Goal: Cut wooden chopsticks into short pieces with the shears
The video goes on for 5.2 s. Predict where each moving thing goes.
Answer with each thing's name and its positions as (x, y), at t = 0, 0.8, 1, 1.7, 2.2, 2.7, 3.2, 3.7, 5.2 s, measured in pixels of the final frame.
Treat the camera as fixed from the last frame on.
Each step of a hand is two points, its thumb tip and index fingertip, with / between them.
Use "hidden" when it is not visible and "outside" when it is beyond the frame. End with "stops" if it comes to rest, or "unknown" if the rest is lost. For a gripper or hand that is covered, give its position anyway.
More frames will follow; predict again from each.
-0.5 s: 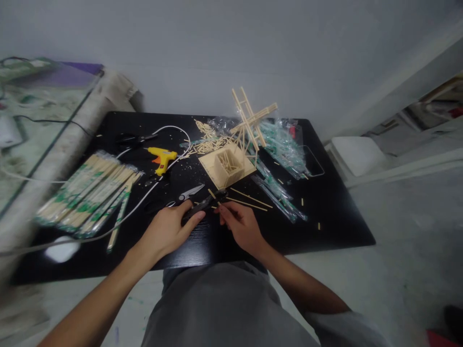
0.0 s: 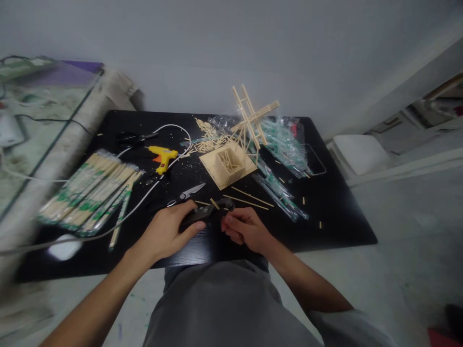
black cutting shears: (206, 211) (205, 214) (205, 216) (207, 220) (205, 218) (189, 190) (201, 182) (212, 177) (214, 137)
bare wooden chopstick: (223, 214) (229, 234) (229, 241) (233, 260) (235, 258) (242, 267) (245, 256) (247, 247) hidden
left hand: (202, 220)/(198, 217) (200, 220)/(194, 225) (201, 221)/(193, 230) (203, 221)/(188, 238) (198, 221)/(184, 237) (205, 208)/(204, 205) (215, 205)/(210, 208) (215, 195)/(210, 197) (198, 149)/(196, 134)
right hand: (224, 216)/(225, 230) (219, 227)/(218, 228) (222, 235)/(220, 204) (221, 238)/(212, 212) (223, 237)/(215, 206) (227, 238)/(214, 211) (228, 229)/(217, 210) (231, 224)/(224, 201) (239, 122)/(236, 133)

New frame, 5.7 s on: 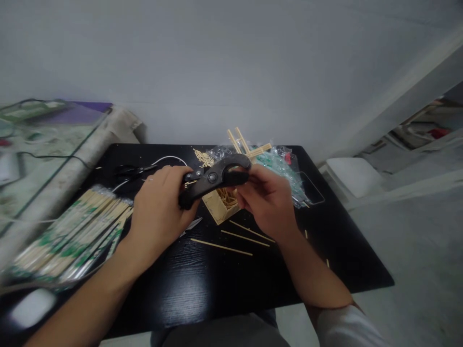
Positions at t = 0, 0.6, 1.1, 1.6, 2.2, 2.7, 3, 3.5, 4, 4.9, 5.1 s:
black cutting shears: (213, 178) (214, 180) (216, 180) (216, 180) (217, 181) (216, 184) (215, 183) (215, 185) stops
left hand: (192, 192)/(190, 176) (201, 196)/(198, 185) (203, 197)/(200, 188) (202, 197)/(198, 191) (194, 200)/(196, 196) (191, 203)/(192, 201) (190, 201)/(193, 197) (190, 203)/(194, 199) (188, 205)/(191, 202) (188, 206)/(195, 201) (189, 206)/(197, 198)
right hand: (232, 177)/(235, 183) (236, 177)/(233, 187) (237, 176)/(234, 185) (237, 175)/(233, 187) (236, 177)/(234, 191) (232, 181)/(238, 199) (231, 181)/(236, 193) (234, 184)/(239, 192) (233, 183)/(236, 191) (236, 184)/(237, 199) (236, 184)/(238, 200)

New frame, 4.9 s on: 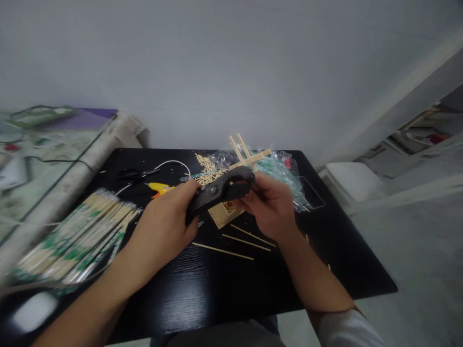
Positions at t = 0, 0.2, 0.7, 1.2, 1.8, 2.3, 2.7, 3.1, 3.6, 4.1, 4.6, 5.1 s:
right hand: (237, 188)/(239, 203) (238, 188)/(239, 203) (237, 189)/(240, 206) (239, 188)/(237, 203) (238, 189)/(239, 205) (237, 190)/(242, 212) (238, 190)/(243, 210) (233, 191)/(238, 204) (231, 191)/(236, 199) (232, 191)/(240, 198) (233, 191)/(238, 196) (235, 191)/(239, 192)

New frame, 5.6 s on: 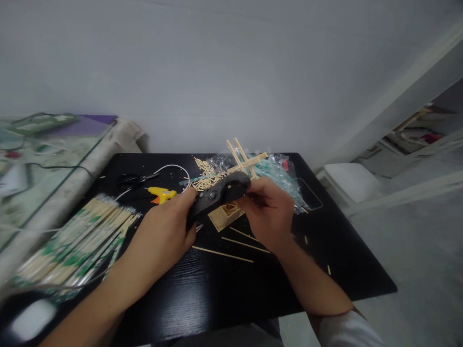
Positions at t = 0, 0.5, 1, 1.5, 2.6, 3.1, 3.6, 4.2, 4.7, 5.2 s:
black cutting shears: (215, 195) (213, 195) (213, 194) (204, 192) (182, 168) (187, 168) (180, 160) (204, 175) (204, 177) (213, 189)
bare wooden chopstick: hidden hidden hidden (230, 190) (205, 204) (209, 215) (224, 227) (238, 248) (244, 244) (244, 244)
bare wooden chopstick: (223, 254) (223, 254) (223, 254) (223, 254) (223, 254) (223, 254) (223, 254) (223, 254) (221, 255) (216, 233)
left hand: (188, 215)/(193, 211) (190, 216)/(194, 210) (187, 215)/(191, 212) (191, 209)/(190, 211) (206, 196)/(201, 205) (208, 201)/(201, 215) (201, 197)/(193, 204) (202, 200)/(193, 210) (202, 201)/(193, 208) (211, 208)/(202, 209)
right hand: (232, 192)/(238, 196) (229, 194)/(238, 195) (234, 192)/(238, 195) (227, 194)/(232, 194) (211, 205)/(221, 193) (211, 209)/(220, 200) (232, 229)/(230, 224) (232, 238)/(229, 240) (240, 257)/(239, 255) (237, 225)/(240, 227)

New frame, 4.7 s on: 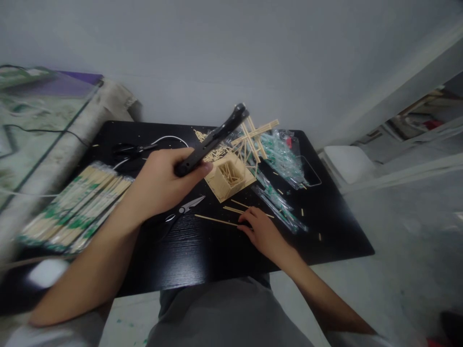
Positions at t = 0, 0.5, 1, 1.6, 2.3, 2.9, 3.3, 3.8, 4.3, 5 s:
black cutting shears: (211, 142) (219, 156) (198, 139) (214, 155) (217, 154) stops
bare wooden chopstick: (223, 222) (226, 195) (241, 118) (250, 122) hidden hidden hidden hidden hidden hidden
left hand: (208, 166)/(198, 174) (217, 174)/(207, 176) (203, 155)/(198, 155) (208, 167)/(206, 160) (210, 167)/(202, 170) (211, 167)/(206, 167) (212, 168)/(203, 171) (211, 168)/(204, 170) (212, 168)/(204, 171) (205, 172)/(198, 173)
right hand: (239, 225)/(239, 223) (242, 192)/(244, 195) (234, 140)/(224, 136) (237, 146)/(236, 158) (238, 147)/(236, 155) (235, 145)/(235, 157) (234, 145)/(235, 158) (235, 147)/(236, 156) (235, 147)/(236, 157) (235, 146)/(238, 162)

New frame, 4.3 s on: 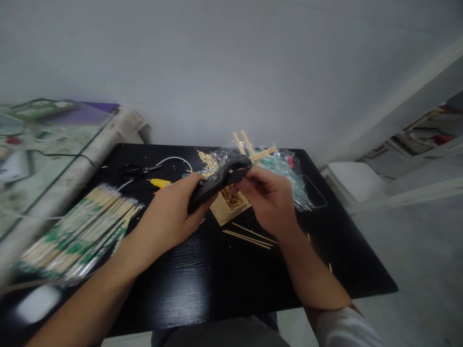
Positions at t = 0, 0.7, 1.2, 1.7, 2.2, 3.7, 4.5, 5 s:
black cutting shears: (219, 179) (219, 181) (219, 181) (219, 184) (219, 185) (217, 186) stops
left hand: (212, 195)/(203, 197) (205, 198)/(198, 200) (198, 200)/(196, 199) (198, 203)/(195, 205) (194, 203)/(194, 203) stops
right hand: (233, 178)/(234, 187) (233, 177)/(236, 192) (233, 178)/(238, 197) (237, 181)/(240, 201) (237, 182)/(241, 203) (237, 185)/(239, 202) stops

